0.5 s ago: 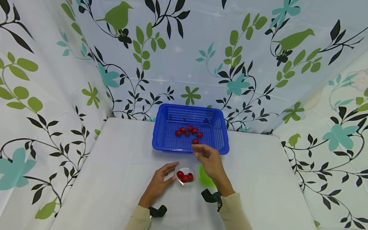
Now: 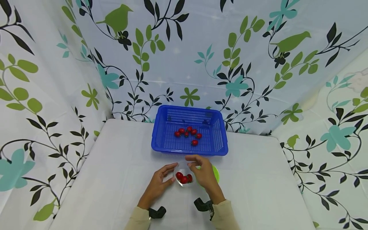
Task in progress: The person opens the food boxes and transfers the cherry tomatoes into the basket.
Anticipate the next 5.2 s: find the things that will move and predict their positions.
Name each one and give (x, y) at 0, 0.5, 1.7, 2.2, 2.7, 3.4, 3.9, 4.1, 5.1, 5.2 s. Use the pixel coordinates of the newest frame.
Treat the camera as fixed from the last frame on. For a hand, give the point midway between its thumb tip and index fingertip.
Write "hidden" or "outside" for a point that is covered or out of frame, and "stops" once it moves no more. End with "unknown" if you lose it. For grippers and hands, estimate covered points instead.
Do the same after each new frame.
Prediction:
red cherry tomato: (189, 178) (189, 178) hidden hidden hidden (184, 175) (182, 176) (181, 175) (191, 156) (192, 153)
right hand: (185, 160) (180, 167) (176, 174) (176, 175) (181, 175) (178, 177) (177, 177) (177, 176) (187, 154) (188, 152)

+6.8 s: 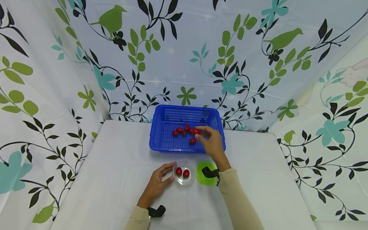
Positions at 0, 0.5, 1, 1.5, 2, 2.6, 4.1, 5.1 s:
red cherry tomato: (196, 132) (196, 128) (194, 126) (191, 125) (189, 127) (188, 131) hidden (208, 126)
right hand: (193, 131) (192, 127) (190, 125) (188, 124) (187, 127) (187, 131) (186, 124) (186, 153)

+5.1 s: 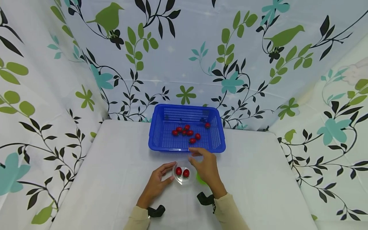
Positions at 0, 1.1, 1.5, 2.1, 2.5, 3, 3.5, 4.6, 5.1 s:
red cherry tomato: (179, 171) (179, 171) (178, 171) (177, 173) (178, 173) (181, 169) (181, 168) (184, 159) (186, 152)
right hand: (185, 153) (175, 168) (174, 170) (174, 173) (174, 173) (177, 168) (178, 168) (182, 158) (183, 150)

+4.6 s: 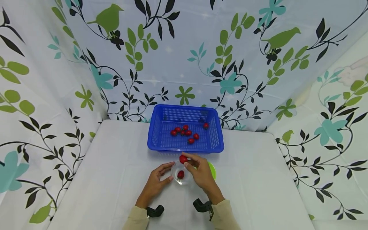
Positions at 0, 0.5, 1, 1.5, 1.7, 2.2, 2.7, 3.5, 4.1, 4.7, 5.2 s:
red cherry tomato: (183, 159) (184, 151) (186, 143) (186, 135) (186, 133) (186, 129) (185, 126) (184, 123) (182, 126) (180, 130) (181, 133)
right hand: (181, 158) (182, 150) (183, 142) (184, 134) (184, 132) (184, 128) (183, 125) (183, 123) (180, 126) (179, 130) (179, 132)

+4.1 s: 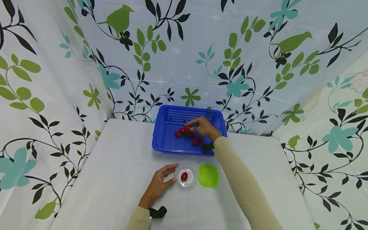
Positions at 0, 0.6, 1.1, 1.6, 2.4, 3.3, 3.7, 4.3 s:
red cherry tomato: (187, 128) (186, 132) (186, 135) stops
right hand: (185, 128) (183, 131) (183, 134) (183, 135) (185, 132) (184, 123) (185, 126) (188, 140)

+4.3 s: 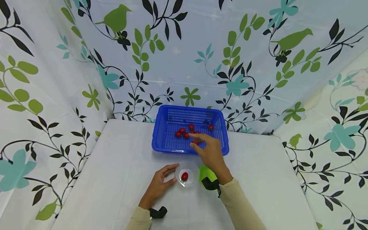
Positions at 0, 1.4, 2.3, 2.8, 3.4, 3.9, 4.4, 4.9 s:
right hand: (187, 140) (187, 159) (182, 170) (180, 171) (177, 173) (176, 174) (175, 174) (177, 172)

